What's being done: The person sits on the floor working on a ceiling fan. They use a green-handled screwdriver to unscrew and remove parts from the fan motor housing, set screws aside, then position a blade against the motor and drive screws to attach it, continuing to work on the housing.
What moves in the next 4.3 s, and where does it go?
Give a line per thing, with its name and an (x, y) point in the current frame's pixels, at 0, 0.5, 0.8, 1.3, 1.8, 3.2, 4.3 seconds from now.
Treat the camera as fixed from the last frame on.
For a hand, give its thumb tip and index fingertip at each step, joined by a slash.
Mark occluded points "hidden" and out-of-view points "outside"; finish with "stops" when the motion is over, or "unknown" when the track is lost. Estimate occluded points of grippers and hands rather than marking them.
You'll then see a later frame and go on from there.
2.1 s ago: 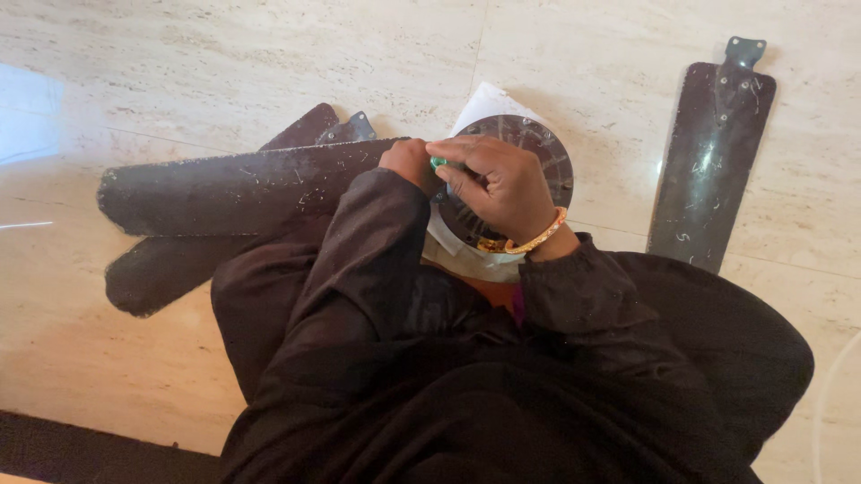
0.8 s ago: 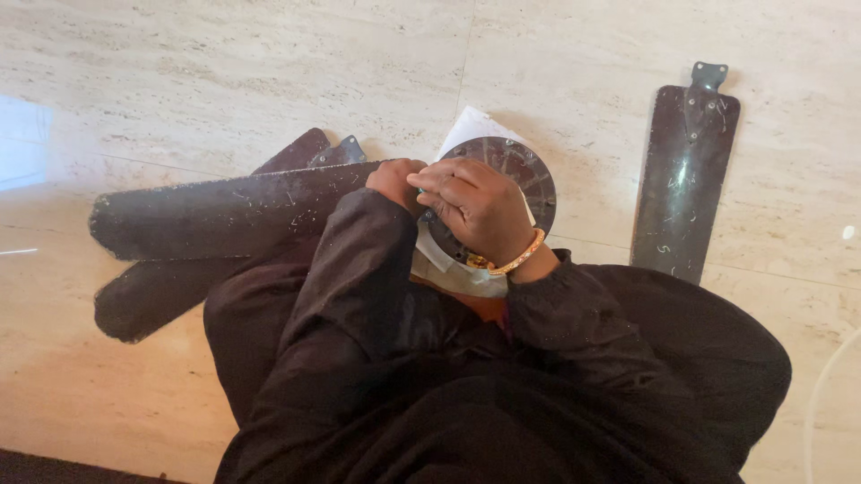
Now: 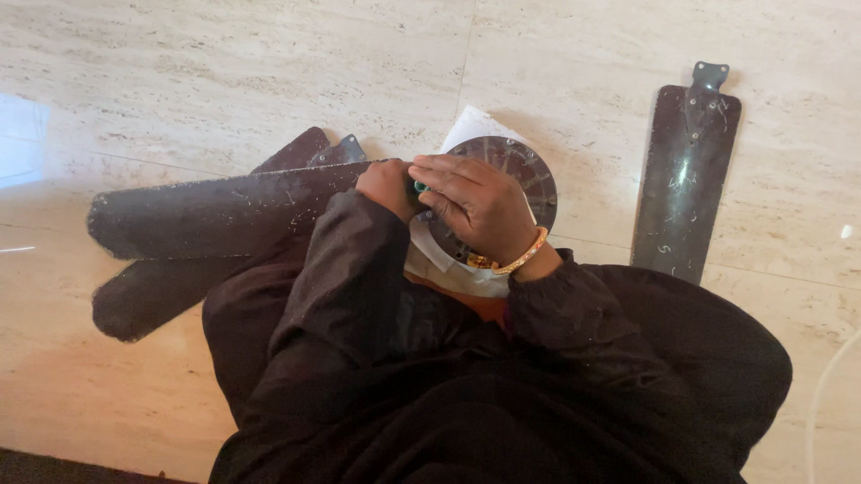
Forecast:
right hand: (418, 201)/(413, 174) (418, 199)/(423, 173) (428, 190)/(417, 168) (432, 190)/(439, 174) (424, 199)/(428, 175) stops

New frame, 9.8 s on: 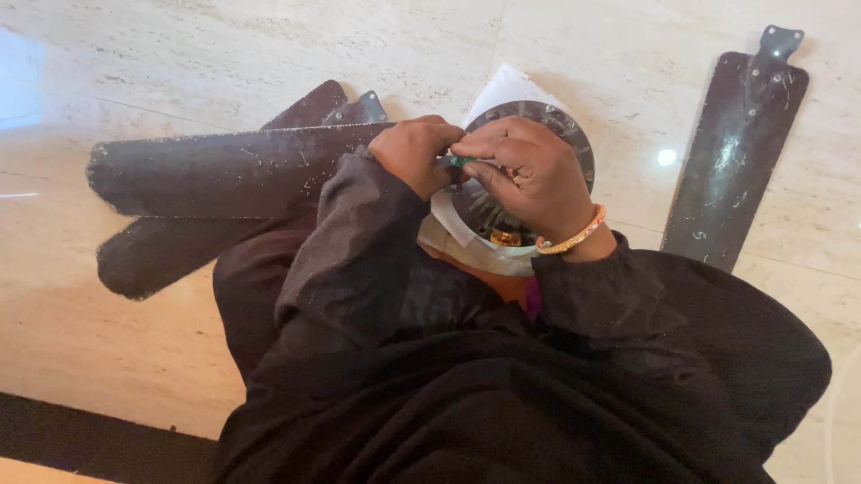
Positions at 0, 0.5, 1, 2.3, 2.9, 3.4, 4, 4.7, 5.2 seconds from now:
green-handled screwdriver: (460, 161) (465, 161) (469, 160) (539, 117) (476, 147) (474, 152) (630, 125) (604, 180) (627, 196)
round fan motor housing: (523, 169) (524, 170) (524, 170) (520, 173) (522, 172) (523, 171) (519, 178) (522, 187) (528, 197)
dark brown fan blade: (249, 173) (249, 173) (249, 174) (253, 172) (253, 173) (253, 172) (251, 177) (246, 197) (264, 141)
left hand: (463, 175)/(464, 144) (460, 173)/(460, 144) (461, 171)/(465, 146) (446, 175)/(441, 155) (446, 177)/(446, 158) (448, 181)/(446, 160) (464, 205)/(452, 164) (494, 231)/(455, 211) (510, 194)/(474, 190)
right hand: (465, 168)/(461, 149) (466, 178)/(457, 157) (455, 175)/(469, 152) (546, 115)/(560, 87) (476, 159)/(476, 130) (468, 164)/(472, 138) (658, 76)/(636, 59) (571, 166)/(603, 131) (579, 181)/(602, 169)

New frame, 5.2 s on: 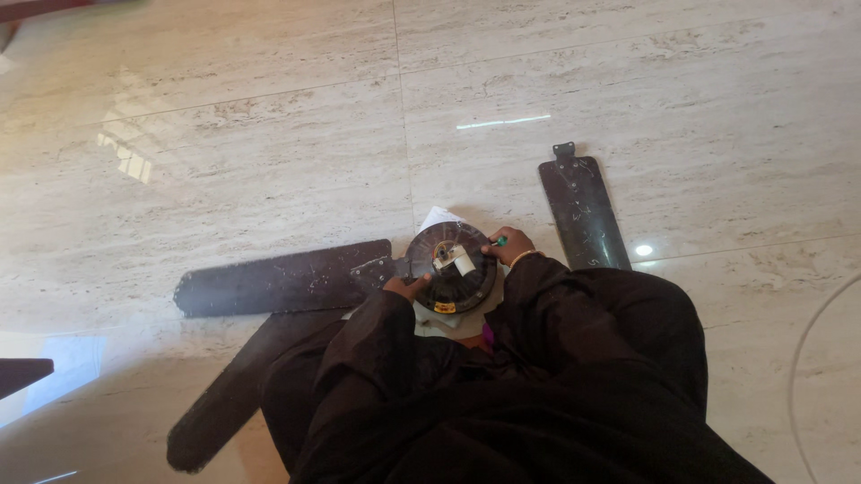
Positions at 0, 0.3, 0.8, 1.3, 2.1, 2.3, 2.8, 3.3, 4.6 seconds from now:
green-handled screwdriver: (499, 242) (502, 251) (490, 281) (488, 299) (472, 313) (462, 319) (454, 302) (471, 278) (491, 245)
round fan motor housing: (451, 268) (452, 267) (449, 267) (451, 266) (445, 263) (443, 262) (437, 251) (445, 242) (445, 236)
dark brown fan blade: (287, 282) (310, 221) (382, 152) (398, 151) (434, 160) (451, 159) (444, 151) (420, 144) (405, 124)
left hand: (438, 269)/(424, 282) (433, 256)/(400, 247) (427, 273)/(400, 270) (428, 289)/(405, 273) (414, 274)/(392, 254) (410, 262)/(389, 250) (400, 248)/(390, 250) (413, 248)/(400, 253) (405, 218)/(402, 212)
right hand: (466, 243)/(481, 235) (470, 266)/(491, 255) (473, 312)/(486, 295) (484, 323)/(496, 302) (464, 332)/(473, 311) (454, 326)/(455, 315) (436, 314)/(461, 305) (459, 288)/(474, 278) (474, 242)/(480, 230)

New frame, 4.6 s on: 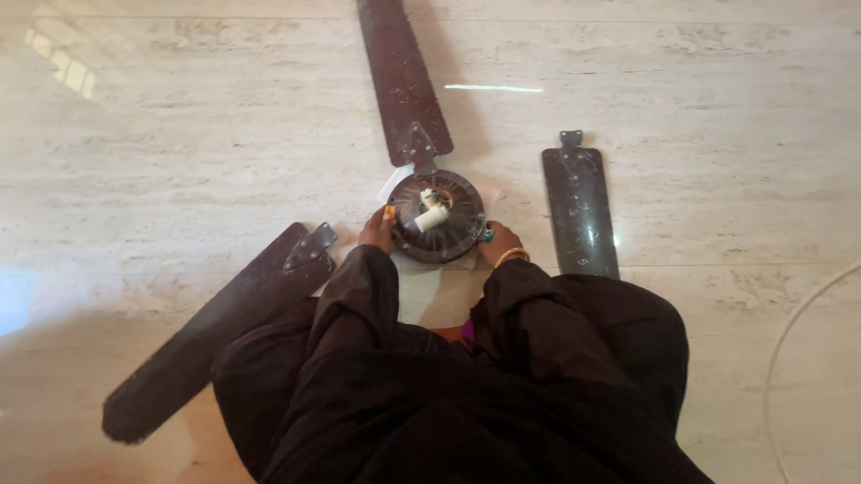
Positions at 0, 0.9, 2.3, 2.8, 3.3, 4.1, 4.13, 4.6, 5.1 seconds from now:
green-handled screwdriver: (487, 235) (480, 239) (511, 288) (442, 364) (423, 316) (394, 243) (394, 243) (393, 246) (405, 246)
dark brown fan blade: (404, 81) (450, 82) (386, 105) stops
left hand: (397, 194)/(393, 186) (375, 257)/(340, 228) (376, 338)/(353, 314) (359, 324)/(338, 308) (355, 316)/(327, 299) (367, 363)/(356, 353) (369, 362)/(356, 351) (380, 354)/(367, 344) (366, 365)/(328, 300)
right hand: (469, 230)/(476, 216) (477, 244)/(509, 202) (497, 287)/(491, 278) (437, 376)/(408, 360) (428, 398)/(410, 398) (391, 234)/(382, 228) (390, 233)/(382, 227) (390, 240)/(376, 230) (395, 240)/(385, 235)

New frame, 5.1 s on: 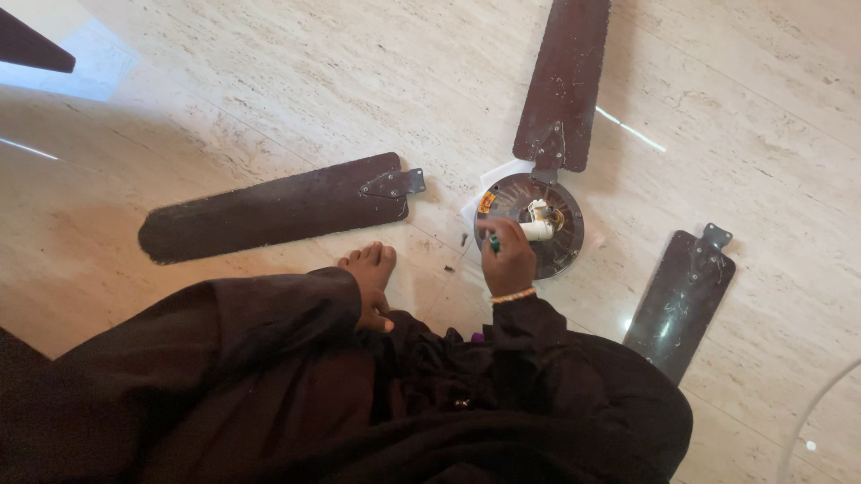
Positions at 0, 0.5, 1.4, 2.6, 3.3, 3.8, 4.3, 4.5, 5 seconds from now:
green-handled screwdriver: (494, 243) (499, 256) (490, 251) (491, 247) (488, 249) (471, 286) (447, 276) (447, 272) (455, 273)
small dark screw: (464, 239) (392, 290) stops
small dark screw: hidden hidden hidden hidden (481, 238) hidden hidden hidden (448, 243)
left hand: (389, 329)/(388, 247) (384, 325)/(389, 248) (376, 319)/(389, 251) (381, 295)/(391, 248) (386, 279)/(388, 251) (386, 273)/(387, 250) stops
right hand: (487, 232)/(482, 222) (482, 247)/(495, 229) (480, 238)/(490, 234) (481, 244)/(489, 232) (479, 245)/(480, 234) (464, 291)/(469, 283) (440, 273)/(444, 263) stops

